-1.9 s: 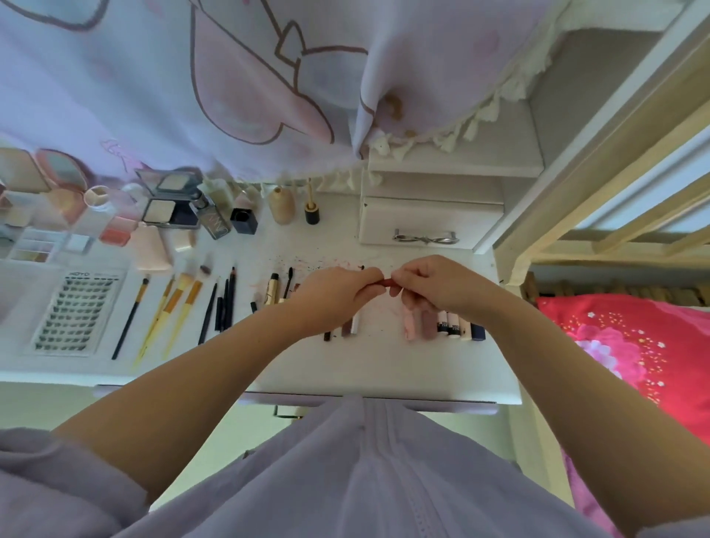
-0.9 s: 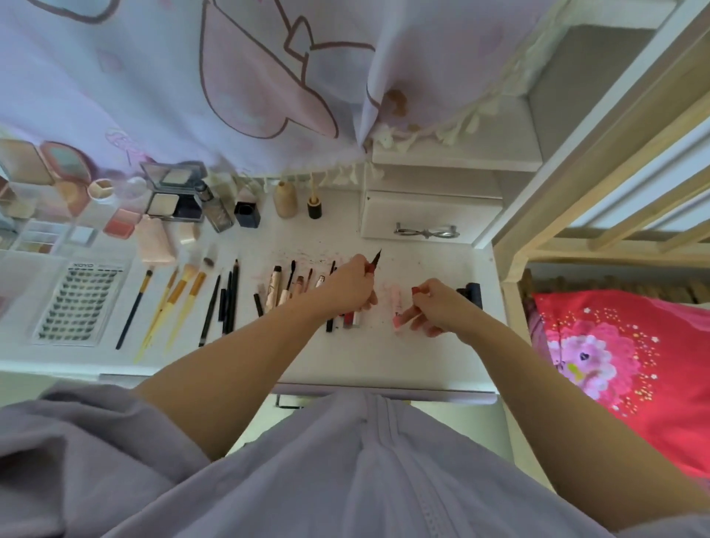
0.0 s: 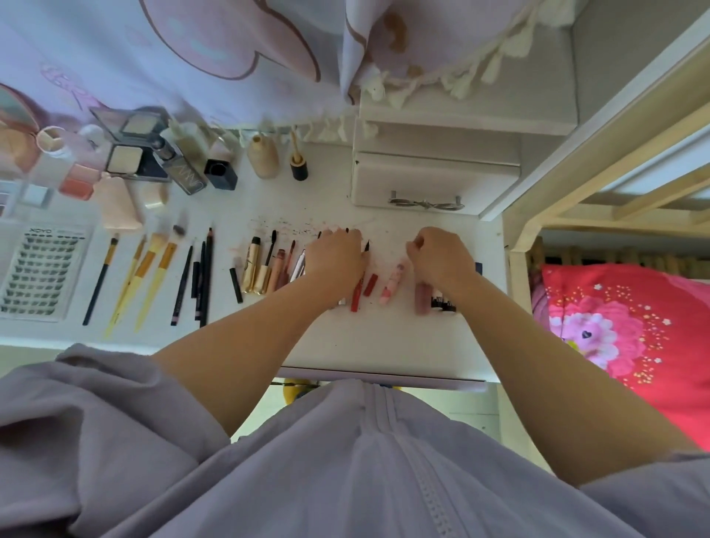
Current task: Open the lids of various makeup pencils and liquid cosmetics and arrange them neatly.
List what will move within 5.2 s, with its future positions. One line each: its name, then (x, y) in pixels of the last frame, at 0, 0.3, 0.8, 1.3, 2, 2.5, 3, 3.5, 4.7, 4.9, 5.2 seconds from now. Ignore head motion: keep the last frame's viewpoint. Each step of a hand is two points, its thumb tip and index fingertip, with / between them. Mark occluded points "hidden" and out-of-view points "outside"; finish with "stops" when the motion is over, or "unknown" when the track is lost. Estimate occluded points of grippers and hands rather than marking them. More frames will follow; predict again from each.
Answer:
small pink lip balm tube: (392, 285) (394, 275) (397, 252) (390, 285) (391, 221) (388, 229) stops
dusty rose lip gloss tube: (423, 297) (423, 297) (423, 297) (423, 297) (423, 297) (423, 297) (423, 286) (409, 278) (428, 242) (433, 242) (438, 249)
left hand: (364, 243)/(349, 244) (382, 276)/(380, 267) (395, 255)/(384, 258) (393, 286)/(375, 284) (398, 223)/(394, 227) (389, 236)/(376, 209) (427, 286)/(406, 285) (402, 286)/(394, 275) (415, 232)/(416, 247) (419, 230)/(419, 252) (424, 239)/(416, 255)
right hand: (412, 240)/(416, 253) (390, 256)/(399, 257) (398, 245)/(400, 265) (392, 281)/(397, 306) (411, 225)/(409, 225) (421, 239)/(424, 221) (421, 257)/(417, 255) (412, 257)/(418, 280) (433, 229)/(421, 247) (441, 219)/(429, 254) (445, 220)/(431, 256)

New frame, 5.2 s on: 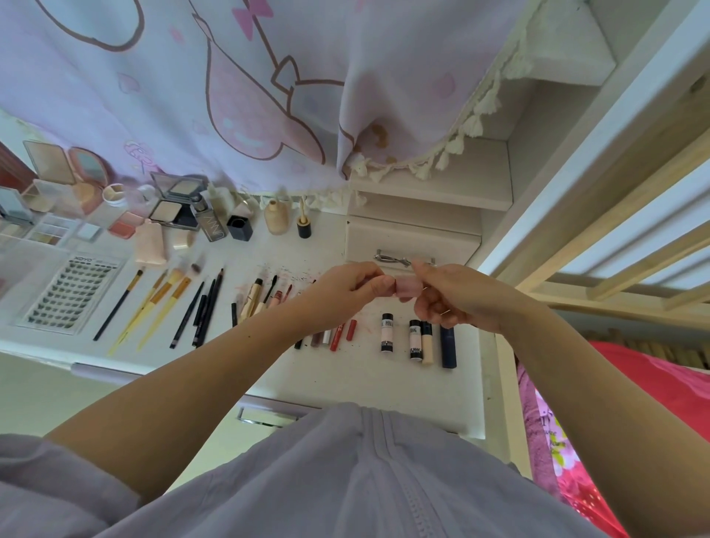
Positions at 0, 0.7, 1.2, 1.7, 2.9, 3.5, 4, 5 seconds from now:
dusty rose lip gloss tube: (402, 286) (397, 287) (396, 297) (393, 318) (424, 291) stops
pink lip gloss wand cap: hidden hidden hidden (415, 317) (443, 288) stops
pale pink lip tint tube: (387, 333) (387, 333) (387, 333) (387, 333) (387, 333) (369, 311) (358, 326) (380, 304)
left hand: (390, 276)/(385, 290) (386, 277)/(378, 295) (387, 284)/(385, 309) (394, 297)/(387, 331) (430, 288)/(416, 286) (368, 327)/(351, 323) (357, 334)/(344, 329) (381, 307)/(375, 316)
right hand: (407, 263)/(398, 294) (399, 285)/(394, 284) (399, 284)/(391, 295) (407, 315)/(403, 318) (436, 287)/(437, 283) (390, 314)/(384, 311) (359, 318)/(363, 320) (392, 298)/(384, 303)

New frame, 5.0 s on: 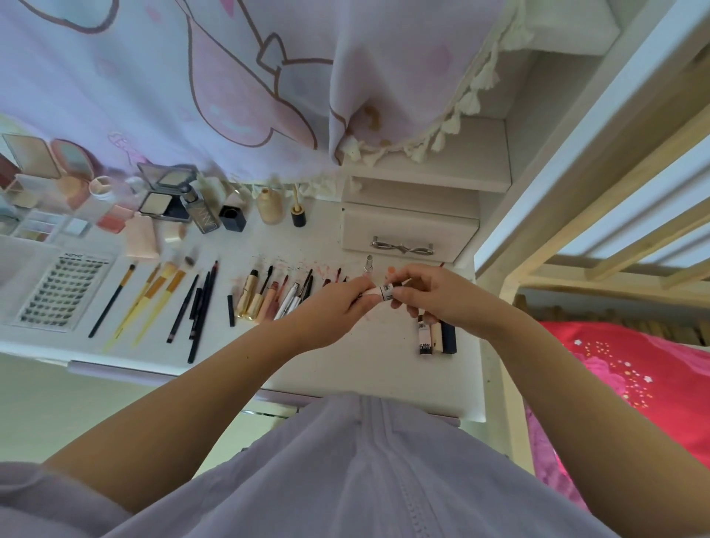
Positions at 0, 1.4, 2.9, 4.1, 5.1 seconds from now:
pale pink lip tint tube: (377, 292) (351, 288) (357, 296) stops
black lip tint wand cap: hidden (399, 297) (373, 296) stops
pale pink lip tint tube: (425, 336) (425, 336) (398, 326) (377, 256) (384, 257)
left hand: (379, 294)/(372, 304) (355, 291)/(350, 278) (392, 332)/(381, 324) (373, 257)/(379, 258) (380, 259)/(383, 256)
right hand: (389, 285)/(382, 290) (394, 299)/(394, 294) (396, 308)/(407, 326) (389, 246)/(383, 270) (400, 242)/(389, 266)

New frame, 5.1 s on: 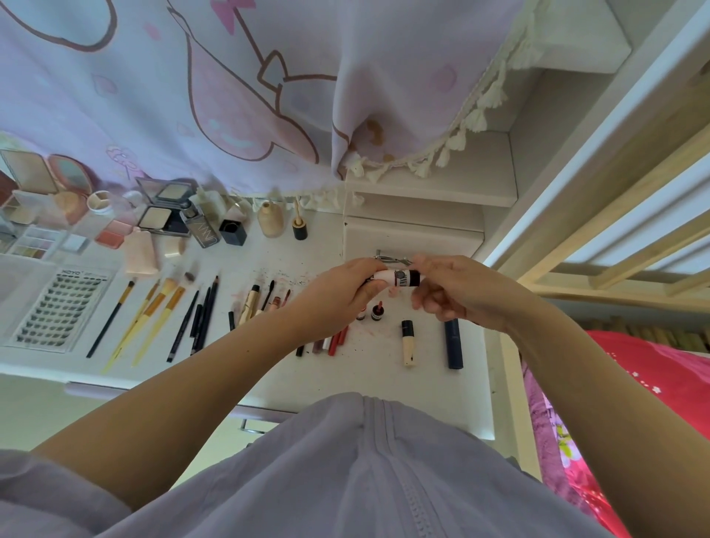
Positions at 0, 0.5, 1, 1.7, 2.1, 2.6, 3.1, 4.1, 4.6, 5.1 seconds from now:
pale pink lip tint tube: (390, 277) (388, 274) (390, 279) (392, 283) (389, 281) (369, 292) (397, 323) (414, 315) stops
black lip tint wand cap: hidden hidden hidden hidden hidden (432, 289) (445, 320) (427, 313) stops
beige lip gloss tube: (408, 343) (408, 343) (408, 343) (408, 343) (408, 343) (408, 343) (392, 338) (373, 332) (375, 364) (401, 337)
left hand: (385, 277)/(388, 273) (384, 273)/(387, 266) (385, 278)/(387, 272) (387, 281)/(388, 277) (386, 281)/(387, 277) (371, 296)/(369, 288) (404, 328)/(400, 321) (363, 343)/(345, 345) (370, 366)/(358, 358) (392, 319)/(385, 317)
right hand: (406, 260)/(395, 284) (407, 271)/(397, 271) (406, 259)/(394, 281) (407, 268)/(398, 288) (406, 280)/(400, 277) (430, 288)/(431, 286) (443, 322)/(446, 318) (406, 344)/(405, 350) (376, 337)/(384, 362) (407, 298)/(413, 322)

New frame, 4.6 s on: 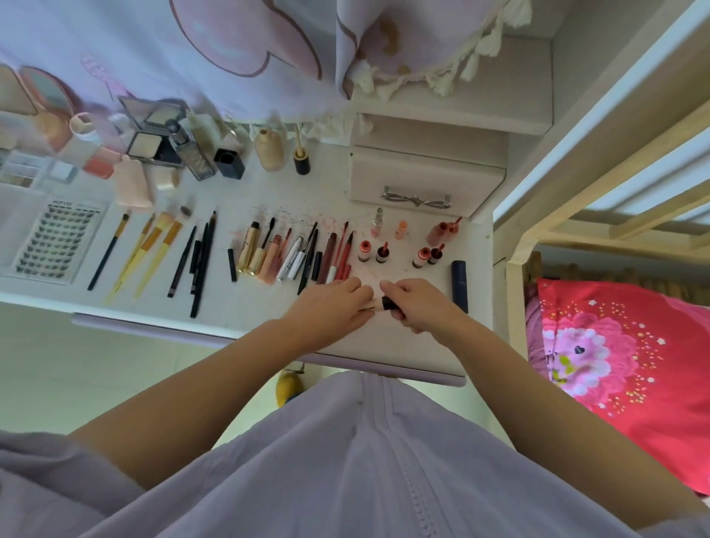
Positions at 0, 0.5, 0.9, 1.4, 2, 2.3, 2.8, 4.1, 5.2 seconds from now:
beige lip gloss tube: (377, 303) (405, 261) (398, 247) (404, 240) (405, 239) (405, 234) (402, 236) (343, 271) (360, 283)
black lip gloss wand cap: hidden hidden hidden hidden hidden hidden hidden (407, 294) (378, 286)
left hand: (373, 307)/(360, 299) (398, 258)/(390, 257) (394, 246)/(390, 245) (400, 239)/(395, 238) (404, 240)/(403, 236) (405, 236)/(401, 232) (401, 238)/(399, 231) (356, 282)/(350, 272) (461, 307)/(442, 297)
right hand: (380, 279)/(387, 304) (415, 237)/(420, 263) (417, 234)/(414, 249) (436, 219)/(417, 233) (435, 216)/(423, 239) (437, 217)/(422, 232) (432, 232)/(420, 233) (402, 294)/(406, 286) (456, 278)/(469, 276)

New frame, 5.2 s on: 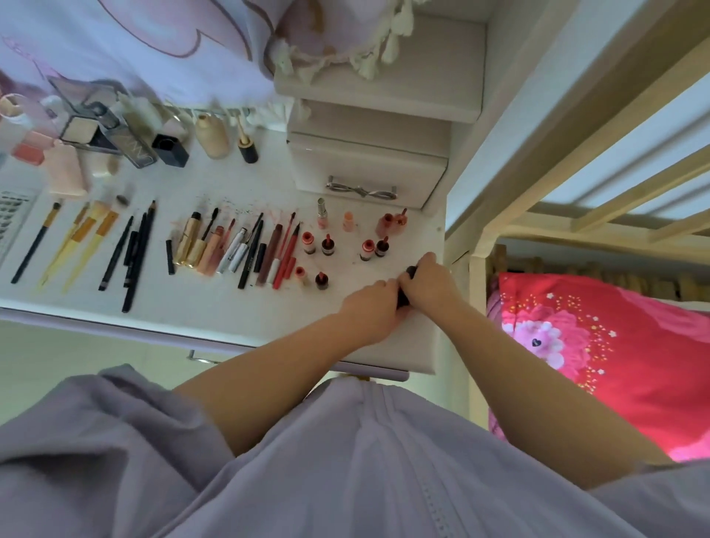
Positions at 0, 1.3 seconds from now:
navy lipstick tube: (405, 288) (344, 353)
left hand: (407, 300)/(391, 290) (361, 325)/(360, 324)
right hand: (404, 272)/(419, 270) (408, 320)/(410, 308)

